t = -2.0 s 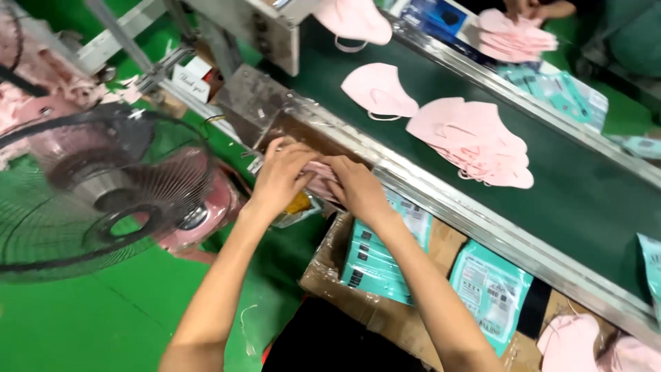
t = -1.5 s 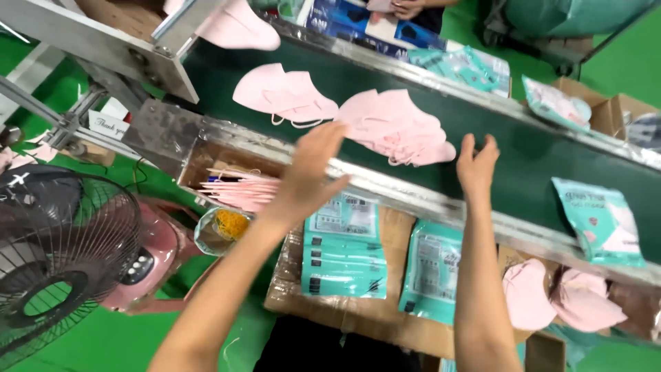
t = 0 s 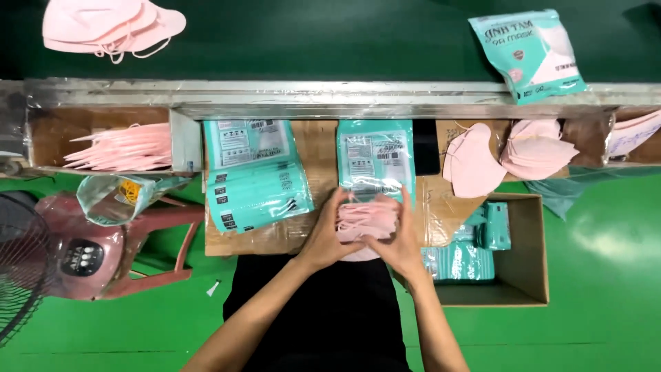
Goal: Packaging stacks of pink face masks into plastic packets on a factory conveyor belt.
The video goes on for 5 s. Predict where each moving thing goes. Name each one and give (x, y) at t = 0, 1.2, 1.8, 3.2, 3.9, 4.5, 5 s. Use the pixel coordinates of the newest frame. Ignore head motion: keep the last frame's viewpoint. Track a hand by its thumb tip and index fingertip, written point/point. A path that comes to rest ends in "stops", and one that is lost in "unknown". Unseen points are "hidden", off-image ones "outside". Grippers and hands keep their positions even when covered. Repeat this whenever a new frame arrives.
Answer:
stack of pink face masks: (367, 222) (374, 218) (408, 213) (404, 191) (375, 126) (391, 198) (396, 206)
teal plastic mask packet: (376, 165) (376, 165) (377, 161) (396, 141) (367, 122) (387, 184) (393, 196)
left hand: (362, 242)/(336, 183) (375, 249)/(367, 198) (375, 225)/(367, 189) (370, 182)/(362, 156) unknown
right hand: (361, 236)/(401, 184) (360, 241)/(403, 191) (420, 224)/(418, 218) (413, 185)/(421, 177) (403, 168)/(403, 154) (426, 188)/(449, 167) (449, 182)/(451, 166)

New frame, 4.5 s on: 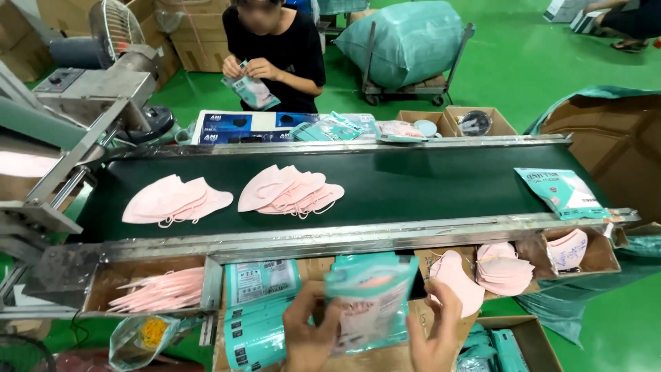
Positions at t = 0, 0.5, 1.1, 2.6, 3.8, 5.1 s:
stack of pink face masks: (370, 310) (377, 318) (369, 336) (354, 309) (494, 187) (494, 187)
teal plastic mask packet: (370, 305) (377, 314) (371, 331) (351, 291) (502, 193) (502, 193)
stack of pink face masks: (289, 191) (289, 191) (289, 191) (289, 191) (403, 253) (452, 341)
teal plastic mask packet: (364, 269) (364, 269) (364, 269) (364, 269) (364, 269) (380, 292)
left hand: (349, 309)/(344, 303) (341, 310)/(335, 299) (336, 314)/(334, 311) (358, 317)/(351, 306) (416, 279)/(430, 268) (376, 344)/(382, 337)
right hand: (407, 312)/(420, 291) (426, 306)/(424, 292) (418, 312)/(419, 310) (372, 321)/(371, 311) (449, 306)/(471, 273) (469, 338)/(461, 326)

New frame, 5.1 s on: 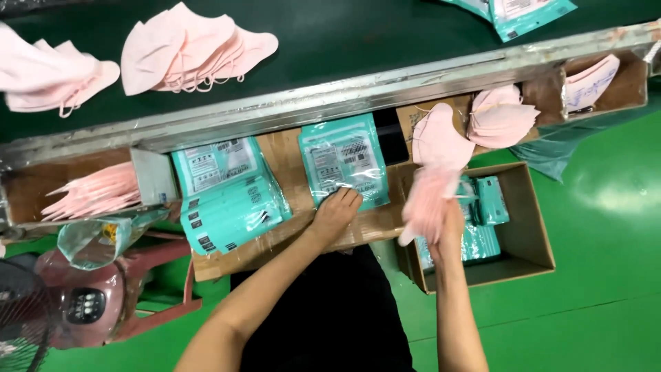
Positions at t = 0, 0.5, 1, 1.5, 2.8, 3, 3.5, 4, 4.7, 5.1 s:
stack of pink face masks: (430, 202) (371, 223) (359, 208) (354, 180) (352, 214) (362, 222) (356, 229) (361, 228) (359, 229) (363, 216)
teal plastic mask packet: (344, 165) (344, 166) (345, 162) (338, 159) (356, 206) (365, 215) (358, 222) (363, 220) (361, 221) (365, 212)
left hand: (352, 208)/(357, 201) (349, 203)/(355, 190) (332, 200)/(321, 180) (353, 205)/(347, 191) (319, 187)/(323, 180) (325, 191)/(327, 183) (331, 194)/(330, 188) (334, 198)/(335, 190) (349, 206)/(348, 197) (328, 190)/(335, 182)
right hand: (449, 194)/(442, 183) (381, 208)/(380, 208) (372, 198)/(380, 187) (373, 209)/(367, 201) (397, 195)/(410, 174) (409, 190)/(408, 183) (394, 194)/(397, 198) (396, 195)/(396, 187) (384, 199)/(386, 202) (413, 181)/(400, 182)

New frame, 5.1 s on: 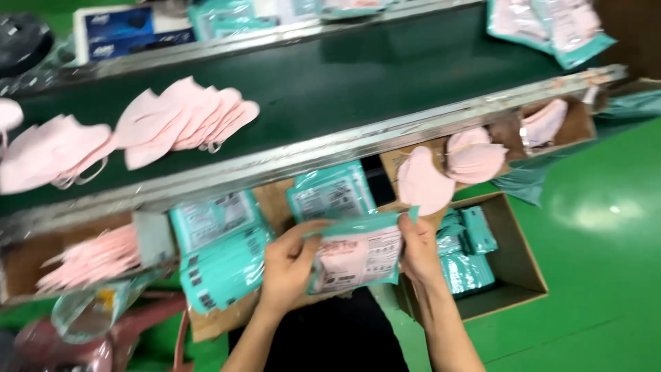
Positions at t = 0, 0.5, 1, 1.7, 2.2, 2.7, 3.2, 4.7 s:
stack of pink face masks: (357, 256) (444, 83) (565, 37) stops
teal plastic mask packet: (358, 252) (447, 82) (564, 37) stops
filled teal mask packet: (353, 8) (353, 8) outside (611, 6) stops
stack of pink face masks: (186, 122) (186, 122) (183, 116) (333, 174) (367, 250) (372, 248) (371, 256) (354, 256)
teal plastic mask packet: (332, 197) (332, 197) (332, 197) (332, 197) (332, 197) (332, 197) (332, 197) (326, 213)
left hand: (321, 237)/(327, 229) (258, 189)/(235, 151) (227, 149)/(195, 108) (314, 190)/(329, 171) (367, 273)/(336, 217) (373, 265)/(348, 221) (364, 266)/(350, 226) (341, 234)/(336, 237)
right hand: (399, 219)/(387, 221) (486, 60)/(527, 39) (364, 28)/(367, 8) (382, 203)/(387, 164) (370, 264)/(388, 218) (369, 266)/(396, 210) (371, 272)/(388, 226) (364, 236)/(373, 227)

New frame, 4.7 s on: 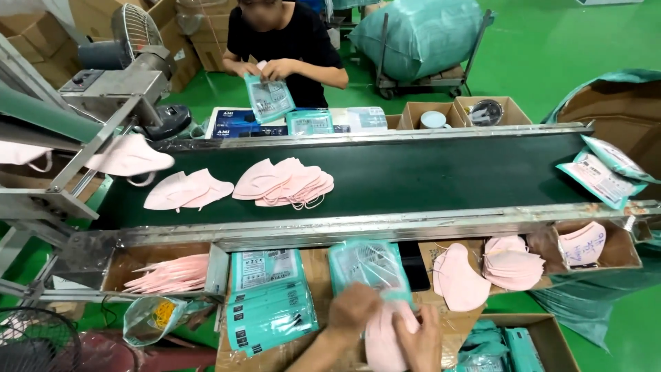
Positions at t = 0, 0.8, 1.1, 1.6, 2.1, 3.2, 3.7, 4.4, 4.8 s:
stack of pink face masks: (388, 336) (393, 275) (380, 291) (388, 333) (382, 332) hidden hidden hidden hidden
teal plastic mask packet: (370, 274) (390, 275) (378, 289) (390, 327) (385, 328) (553, 183) stops
stack of pink face masks: (284, 182) (284, 182) (284, 182) (284, 182) (284, 182) (411, 313) (398, 319) (400, 337) (396, 331)
left hand: (379, 305)/(374, 305) (393, 325)/(390, 301) (386, 325)/(390, 306) (357, 298)/(354, 293) (364, 303)/(362, 295) (392, 349)/(367, 278) (398, 345)/(384, 306) (380, 331)/(387, 317) (379, 311)/(380, 305)
right hand: (401, 317)/(410, 311) (408, 303)/(402, 291) (405, 314)/(412, 295) (433, 300)/(433, 294) (413, 301)/(413, 292) (415, 340)/(421, 312) (407, 348)/(421, 309) (417, 333)/(418, 327) (406, 327)/(414, 321)

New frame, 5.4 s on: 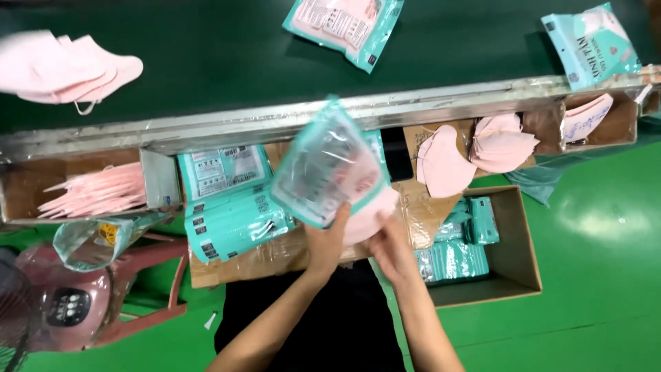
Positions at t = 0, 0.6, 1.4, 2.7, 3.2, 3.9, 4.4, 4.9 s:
stack of pink face masks: (358, 198) (357, 209) (351, 244) (268, 246) (267, 126) hidden hidden hidden
teal plastic mask packet: (330, 167) (341, 206) (356, 239) (291, 223) (316, 103) (317, 62) (341, 51) (341, 51)
stack of pink face masks: (77, 72) (77, 72) (77, 72) (77, 72) (77, 72) (77, 62) (173, 40) (389, 203)
left hand: (350, 209)/(343, 199) (360, 229)/(358, 202) (332, 222)/(328, 210) (269, 230)/(264, 223) (242, 220)/(202, 183) (136, 104)/(33, 57) (197, 63)/(180, 31) (362, 245)/(357, 203)
right hand: (383, 214)/(377, 203) (379, 225)/(382, 210) (391, 212)/(394, 211) (313, 207)/(315, 208) (298, 125)/(306, 108) (298, 131)/(294, 90) (297, 131)/(299, 89) (382, 224)/(385, 193)

